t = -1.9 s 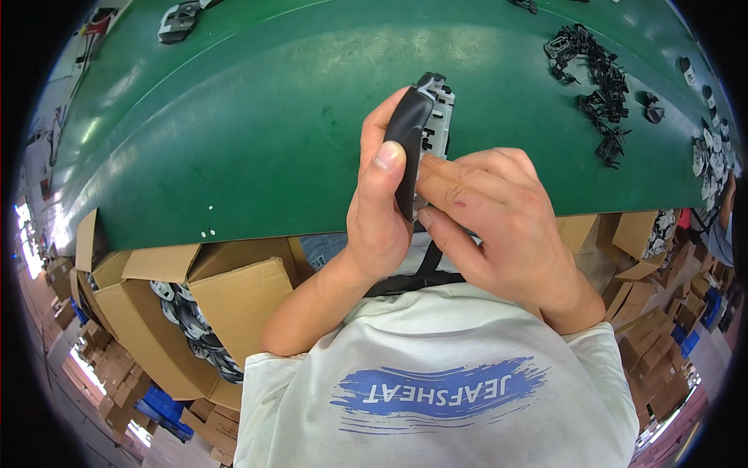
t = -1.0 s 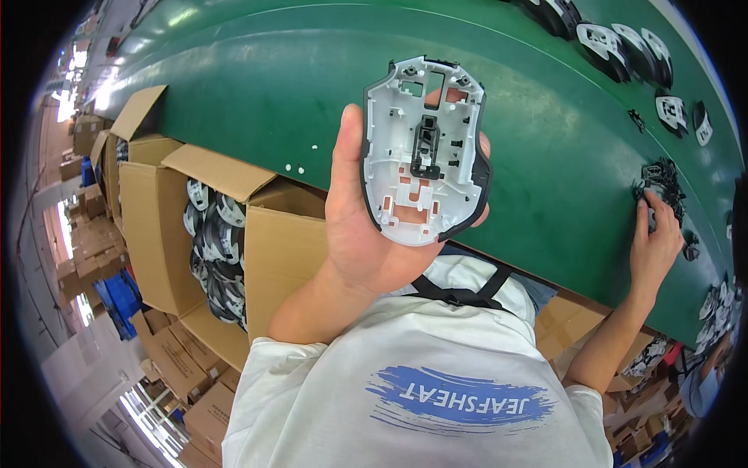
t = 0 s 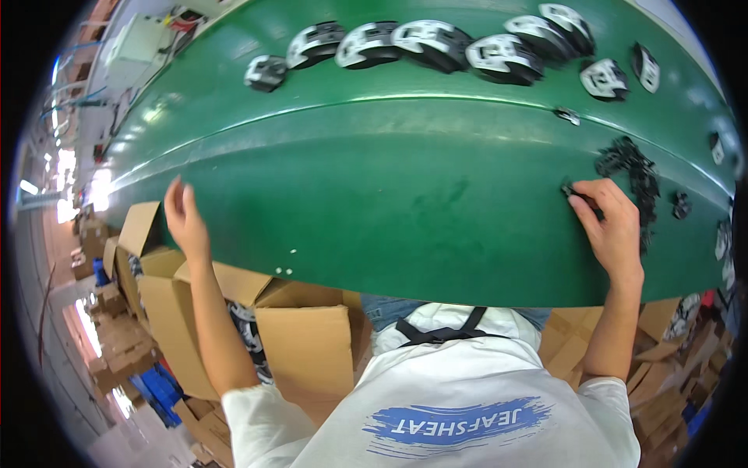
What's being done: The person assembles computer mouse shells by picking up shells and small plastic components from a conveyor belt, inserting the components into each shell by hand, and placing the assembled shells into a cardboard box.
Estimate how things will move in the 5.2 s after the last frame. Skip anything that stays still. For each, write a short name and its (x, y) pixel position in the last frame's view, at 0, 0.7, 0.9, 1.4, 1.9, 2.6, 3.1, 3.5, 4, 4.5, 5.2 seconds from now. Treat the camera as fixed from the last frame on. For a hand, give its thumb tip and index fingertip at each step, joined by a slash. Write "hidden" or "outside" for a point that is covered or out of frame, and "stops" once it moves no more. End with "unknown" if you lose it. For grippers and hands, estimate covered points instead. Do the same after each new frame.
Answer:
black and white mouse shell: (265, 73) (203, 128) (263, 197) (450, 236) (461, 233) (498, 258) (495, 266) (495, 262) (499, 252) (483, 242) (190, 355)
small black plastic bracket: (573, 193) (544, 219) (539, 219) (534, 221) (537, 208) (498, 257) (494, 263) (493, 259) (506, 254) hidden hidden
left hand: (188, 190)/(179, 179) (204, 129)/(196, 119) (225, 209)/(245, 174) (396, 236)/(444, 196) (418, 235)/(455, 195) (474, 264)/(501, 215) (473, 263)/(500, 224) (470, 257)/(502, 220) (486, 267)/(498, 212) (472, 256)/(481, 206) (187, 345)/(185, 343)
right hand: (577, 201)/(579, 191) (545, 232)/(553, 225) (545, 230)/(551, 223) (552, 218)/(557, 215) (543, 218)/(548, 215) (511, 254)/(521, 256) (509, 262)/(515, 257) (525, 272)/(518, 256) (507, 301)/(503, 278) (498, 294)/(491, 274) (585, 151)/(589, 133)

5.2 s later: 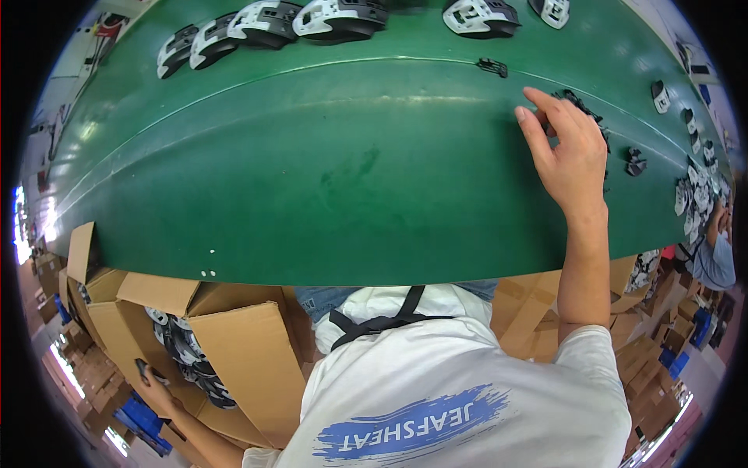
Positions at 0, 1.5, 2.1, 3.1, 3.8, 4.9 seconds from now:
black and white mouse shell: (178, 50) (147, 87) (244, 193) (408, 232) (414, 235) (415, 236)
small black plastic bracket: hidden (492, 194) (490, 234) (414, 237) (419, 246) (435, 240)
left hand: (147, 363)/(145, 362) (153, 88)/(130, 93) (183, 191)/(243, 150) (343, 222)/(418, 204) (355, 224)/(424, 211) (391, 238)/(422, 202)
right hand: (525, 112)/(531, 92) (497, 202)/(501, 191) (488, 238)/(492, 224) (430, 235)/(430, 236) (440, 242)/(443, 240) (450, 243)/(455, 252)

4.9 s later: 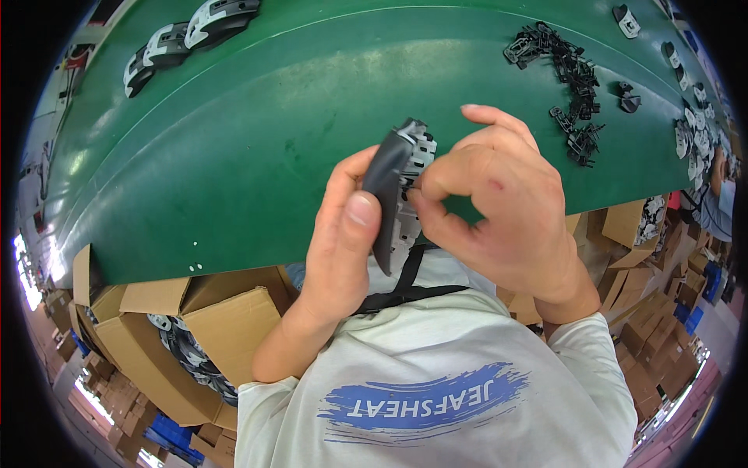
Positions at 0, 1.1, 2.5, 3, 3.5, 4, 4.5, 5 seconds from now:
black and white mouse shell: (397, 193) (399, 202) (417, 218) (422, 215) (416, 224) (424, 219) (424, 209) (424, 200)
small black plastic bracket: (409, 185) (393, 198) (409, 213) (415, 211) (411, 220) (418, 216) (419, 205) hidden
left hand: (352, 185)/(393, 148) (341, 190)/(398, 165) (362, 219)/(414, 161) (350, 200)/(422, 155) (327, 208)/(424, 150) (336, 212)/(433, 152) (381, 195)/(429, 139) (410, 208)/(423, 140)
right hand: (429, 187)/(432, 194) (413, 197)/(432, 211) (432, 214)/(437, 208) (437, 230)/(433, 191) (441, 230)/(432, 196) (446, 229)/(438, 196) (449, 274)/(438, 234) (433, 271)/(426, 233)

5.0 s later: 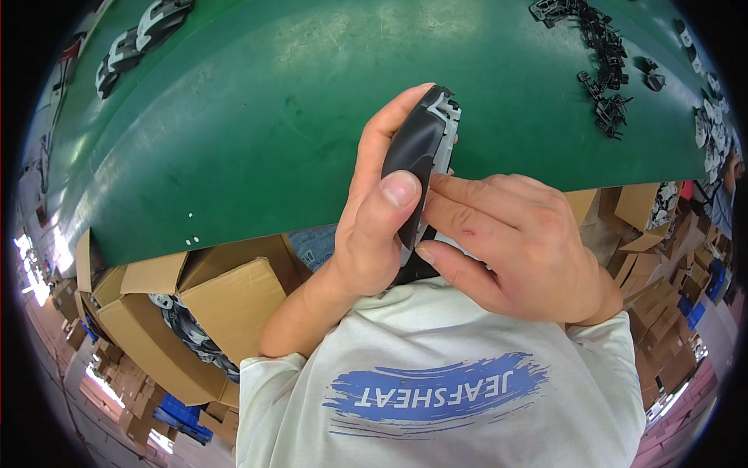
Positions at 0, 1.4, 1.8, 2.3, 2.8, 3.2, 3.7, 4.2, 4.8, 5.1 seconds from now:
black and white mouse shell: (422, 167) (149, 356) hidden hidden hidden hidden hidden hidden hidden hidden
black and white mouse shell: (106, 77) (106, 77) (106, 77) (82, 119) (70, 145) (97, 189) (124, 183) stops
black and white mouse shell: (125, 50) (125, 50) (125, 50) (125, 50) (125, 50) (125, 50) (125, 50) hidden (94, 43) hidden
black and white mouse shell: (164, 21) (164, 21) (164, 21) (164, 21) (164, 21) (164, 21) (128, 54) (150, 149) (165, 146) (165, 146)
black and white mouse shell: hidden (153, 6) (153, 6) (153, 6) (153, 6) (153, 6) (156, 40) (167, 89) (158, 108) (158, 108)
black and white mouse shell: hidden outside outside outside outside outside outside outside outside (210, 39)
left hand: (402, 178)/(423, 96) (148, 356)/(139, 352) (153, 346)/(149, 348) (98, 108)/(87, 73) (87, 144)/(72, 133) (108, 204)/(110, 178) (106, 141)/(90, 120) (98, 108)/(88, 82) (117, 78)/(99, 53) (130, 52)/(121, 11)
right hand: (434, 252)/(425, 207) (534, 48)/(534, 24) (532, 49)/(529, 31) (544, 75)/(533, 58) (547, 56)/(539, 25) (250, 17)/outside (149, 63)/(137, 37) (180, 145)/(148, 133) (190, 8)/outside (195, 56)/(196, 22)

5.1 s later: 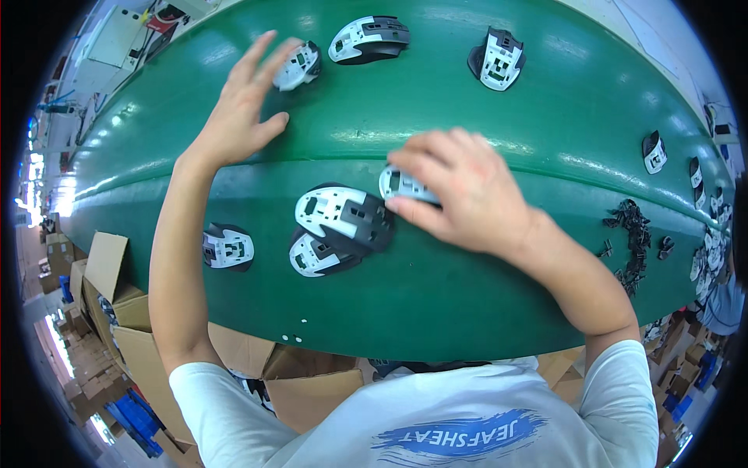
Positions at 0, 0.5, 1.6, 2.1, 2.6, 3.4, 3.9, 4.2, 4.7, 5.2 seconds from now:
black and white mouse shell: (297, 66) (211, 120) (198, 245) stops
black and white mouse shell: (369, 40) (355, 43) (506, 252) stops
black and white mouse shell: (415, 187) (433, 208) stops
black and white mouse shell: (498, 58) (498, 58) (449, 42) (432, 188) (475, 320) (482, 335) (482, 332) (482, 331) (481, 328) (492, 329)
small black plastic bracket: hidden hidden hidden (601, 250) (526, 360) (512, 347) (505, 346) (503, 348) (496, 342) (515, 341)
left hand: (277, 106)/(289, 48) (191, 119)/(201, 105) (476, 46)/outside (483, 173)/(470, 133) (456, 323)/(505, 283) (485, 350)/(515, 299) (485, 339)/(515, 299) (482, 331)/(516, 301) (468, 321)/(509, 302) (507, 343)/(519, 295)
right hand: (400, 197)/(405, 158) (350, 54)/(343, 11) (576, 253)/(584, 237) (598, 253)/(606, 249) (535, 357)/(543, 345) (520, 347)/(531, 349) (518, 346)/(527, 345) (517, 355)/(519, 347) (512, 356)/(511, 338) (511, 380)/(511, 366)

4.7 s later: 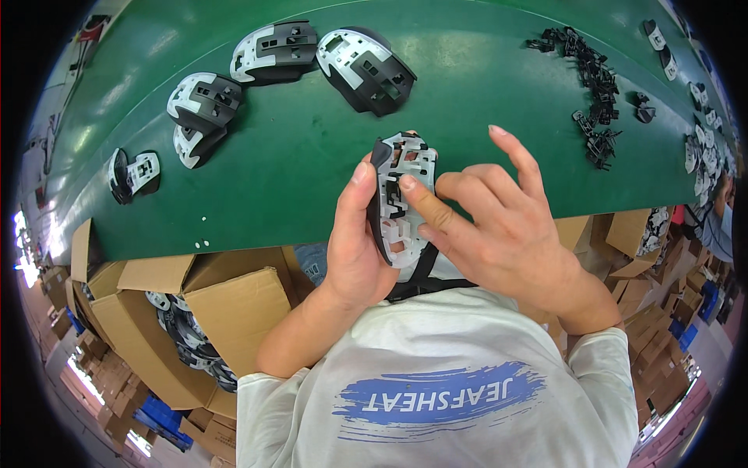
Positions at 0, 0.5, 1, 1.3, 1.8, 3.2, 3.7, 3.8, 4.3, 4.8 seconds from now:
black and white mouse shell: (402, 200) (412, 196) (398, 192) (407, 190) (275, 218) hidden hidden hidden hidden hidden
black and white mouse shell: hidden hidden hidden hidden hidden outside (412, 36) (395, 78) (396, 132) (415, 151)
small black plastic bracket: (395, 195) (414, 185) (397, 190) (410, 185) (274, 214) hidden hidden hidden hidden hidden
small black plastic bracket: hidden hidden hidden hidden hidden (506, 111) (521, 109) (473, 104) (404, 139) (416, 147)
left hand: (339, 164)/(404, 141) (379, 174)/(411, 126) (353, 194)/(392, 125) (371, 190)/(399, 126) (203, 223)/(254, 147) outside outside (342, 38)/(429, 24) (317, 113)/(396, 84) (349, 128)/(425, 114)
right hand: (437, 224)/(408, 183) (437, 255)/(420, 225) (427, 259)/(405, 227) (438, 251)/(416, 224) (452, 220)/(445, 170) (525, 131)/(526, 118) (532, 135)/(546, 113) (489, 132)/(507, 105) (442, 143)/(435, 117) (463, 157)/(457, 143)

